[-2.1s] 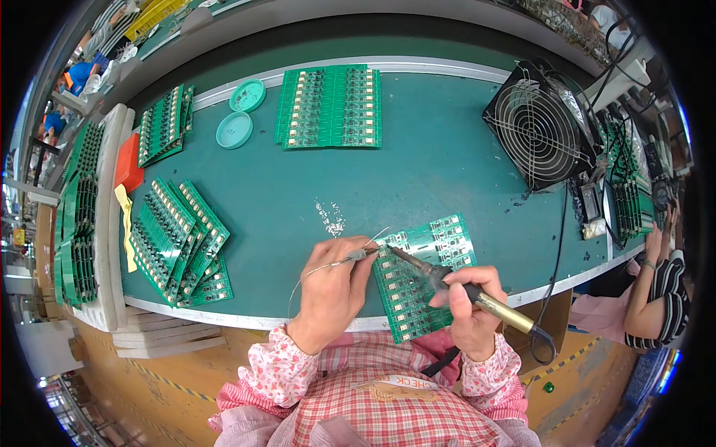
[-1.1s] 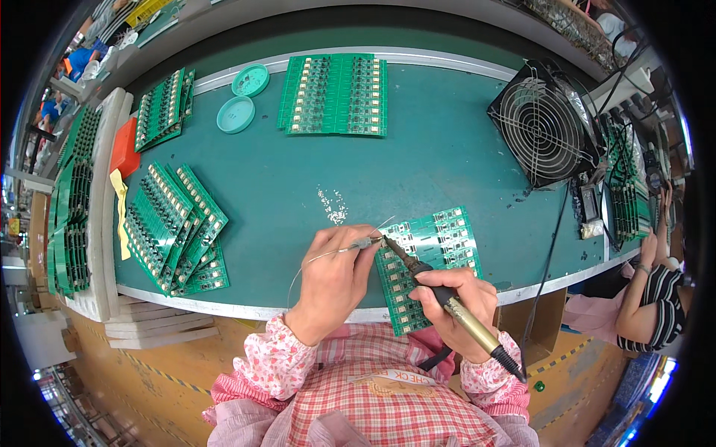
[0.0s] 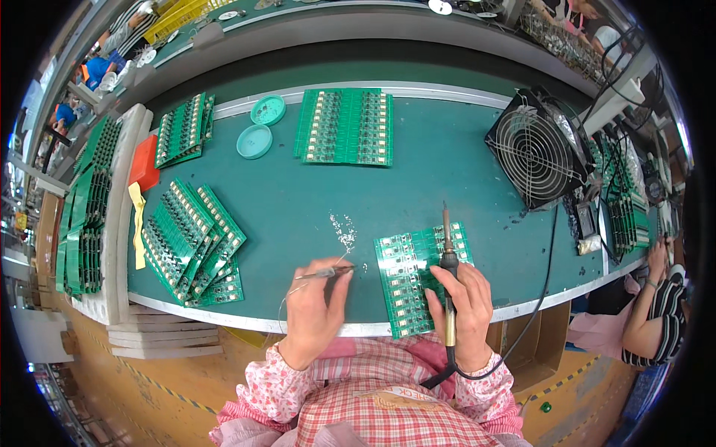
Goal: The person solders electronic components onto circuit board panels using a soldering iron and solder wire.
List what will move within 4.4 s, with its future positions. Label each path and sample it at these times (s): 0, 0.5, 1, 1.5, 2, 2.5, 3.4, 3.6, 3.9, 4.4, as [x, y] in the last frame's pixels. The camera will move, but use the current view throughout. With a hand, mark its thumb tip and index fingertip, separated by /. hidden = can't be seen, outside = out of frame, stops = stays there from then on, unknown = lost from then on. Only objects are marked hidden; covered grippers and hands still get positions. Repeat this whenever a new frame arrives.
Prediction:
soldering iron: [450, 279] [453, 279] [459, 283] [475, 297] [471, 298] [459, 296] [453, 297] [451, 296] [447, 300] [448, 305]
metal tweezers: [327, 273] [336, 273] [358, 261] [363, 259] stops
solder wire: [308, 283] [312, 282] [325, 269] [332, 267] stops
left hand: [341, 274]/[342, 265] [349, 274]/[352, 268] [370, 265]/[374, 258] [373, 262]/[379, 253] stops
right hand: [430, 292]/[436, 268] [434, 291]/[440, 270] [439, 295]/[447, 274] [457, 302]/[466, 287] [459, 308]/[463, 294] [449, 306]/[448, 292] [442, 296]/[440, 289] [436, 294]/[436, 287] [430, 298]/[431, 288] [432, 305]/[436, 294]

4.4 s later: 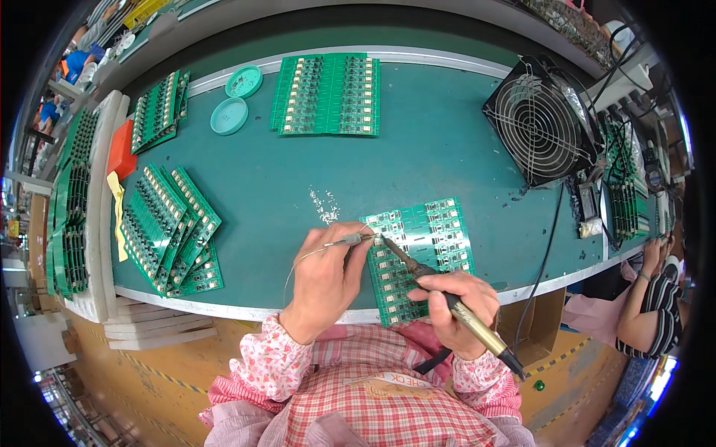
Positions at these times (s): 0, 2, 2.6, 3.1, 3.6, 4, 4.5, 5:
soldering iron: [442, 292] [446, 259] [448, 259] [450, 262] [449, 263] [454, 287] [450, 291] [452, 283]
metal tweezers: [352, 239] [313, 246] [317, 242] [350, 239] stops
solder wire: [318, 249] [293, 257] [296, 254] [316, 248] stops
left hand: [363, 243]/[365, 235] [332, 250]/[330, 244] [335, 247]/[335, 242] [364, 244]/[366, 237] stops
right hand: [425, 291]/[429, 279] [423, 273]/[435, 249] [425, 273]/[436, 249] [426, 275]/[439, 253] [425, 277]/[438, 255] [432, 294]/[443, 281] [437, 300]/[441, 285] [441, 280]/[439, 274]

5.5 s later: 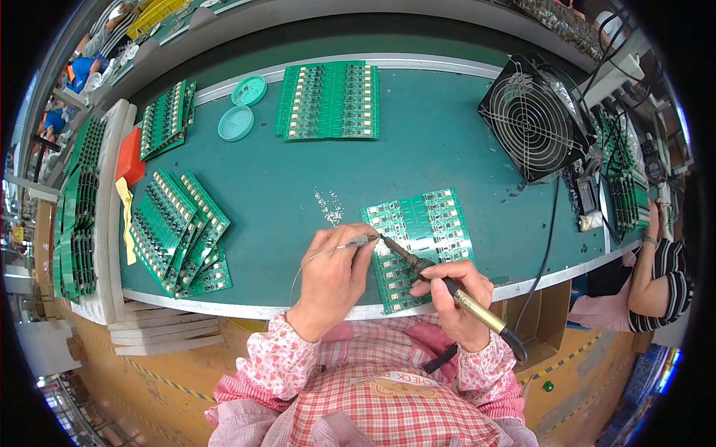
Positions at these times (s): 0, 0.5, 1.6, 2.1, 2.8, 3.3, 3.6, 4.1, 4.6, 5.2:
soldering iron: [445, 283] [459, 276] [444, 256] [446, 256] [446, 257] [446, 257] [445, 257] [451, 268] [455, 298] [454, 296]
metal tweezers: [358, 240] [360, 239] [326, 247] [326, 245] [327, 246] [351, 251] [355, 251] stops
solder wire: [324, 251] [325, 249] [300, 259] [301, 256] [303, 257] [321, 262] [324, 262] stops
left hand: [369, 245]/[371, 234] [371, 244]/[372, 235] [340, 250]/[341, 243] [342, 249]/[343, 240] [346, 250]/[347, 243] [368, 254]/[369, 247] stops
right hand: [428, 280]/[429, 272] [442, 277]/[446, 266] [418, 272]/[431, 248] [420, 273]/[434, 249] [420, 272]/[434, 250] [421, 271]/[434, 249] [420, 273]/[433, 250] [427, 279]/[443, 261] [443, 303]/[447, 292] [439, 302]/[441, 292]

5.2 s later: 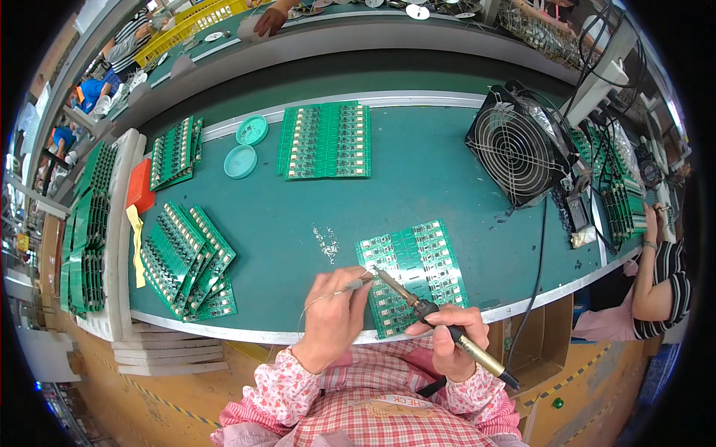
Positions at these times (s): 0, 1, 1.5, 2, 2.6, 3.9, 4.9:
soldering iron: [442, 320] [434, 321] [442, 318] [429, 285] [413, 301] [452, 279] [452, 281]
metal tweezers: [355, 284] [354, 286] [354, 285] [334, 283] [367, 348] [319, 278] [327, 278]
solder wire: [324, 295] [324, 298] [325, 294] [312, 291] [327, 339] [301, 286] [308, 285]
green circuit board panel: [412, 278] [412, 278] [412, 278] [408, 273] [407, 263] stops
left hand: [364, 287]/[365, 276] [364, 288]/[367, 278] [363, 285]/[367, 275] [351, 285]/[353, 275] [356, 343]/[369, 323] [336, 281]/[335, 277] [344, 280]/[345, 276]
right hand: [428, 326]/[429, 317] [417, 319]/[419, 313] [426, 316]/[427, 309] [406, 310]/[414, 275] [393, 331]/[396, 322] [427, 296]/[432, 289] [426, 297]/[432, 288]

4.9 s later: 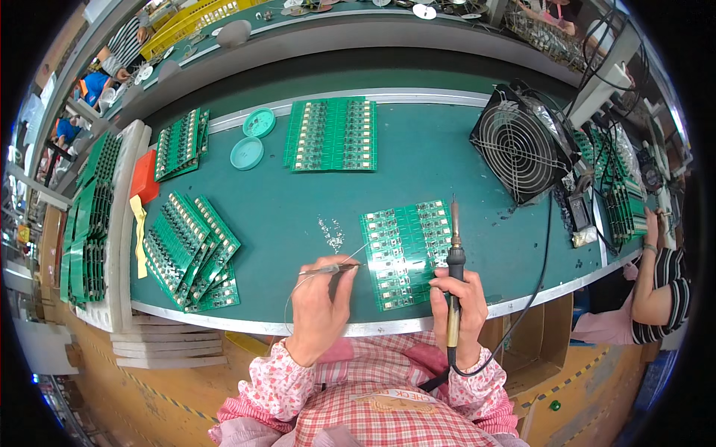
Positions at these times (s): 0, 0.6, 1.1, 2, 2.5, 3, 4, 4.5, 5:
soldering iron: [455, 275] [452, 285] [451, 286] [457, 302] [444, 296] [442, 298] [453, 297] stops
metal tweezers: [331, 269] [351, 264] [353, 264] [355, 265] [357, 264] [360, 266] [347, 261] [321, 275] [323, 272]
solder wire: [312, 276] [326, 270] [327, 270] [327, 271] [328, 270] [330, 273] [321, 267] [303, 283] [304, 280]
left hand: [348, 272]/[349, 268] [365, 268]/[368, 259] [365, 268]/[368, 259] [367, 268]/[370, 260] [369, 267]/[370, 259] [370, 268]/[372, 260] [362, 266]/[362, 261] [340, 278]/[340, 270] [340, 276]/[338, 269]
right hand: [429, 290]/[436, 281] [433, 293]/[444, 280] [432, 294]/[443, 281] [451, 312]/[450, 300] [436, 294]/[433, 290] [431, 296]/[428, 291] [446, 295]/[443, 288] stops

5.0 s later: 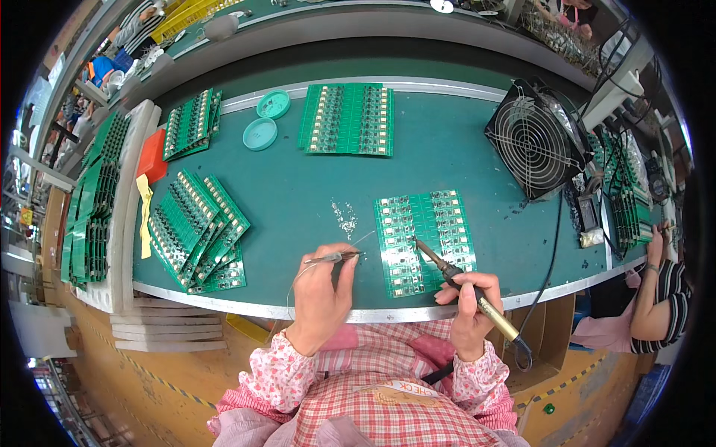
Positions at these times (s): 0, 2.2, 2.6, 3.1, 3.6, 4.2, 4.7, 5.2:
soldering iron: [468, 287] [467, 304] [465, 303] [456, 302] [453, 299] [462, 296] [443, 257] [450, 262]
metal tweezers: [333, 257] [367, 262] hidden hidden hidden [370, 257] [327, 262] [338, 266]
solder wire: [313, 265] [337, 267] hidden hidden hidden [339, 260] [310, 266] [315, 272]
left hand: [350, 261]/[349, 255] [379, 264]/[383, 256] unknown
right hand: [462, 286]/[457, 279] [467, 316]/[462, 300] [465, 315]/[460, 300] [446, 298]/[444, 293] [441, 295]/[439, 292] [454, 293]/[452, 287] [412, 284]/[432, 247] [420, 282]/[440, 252]

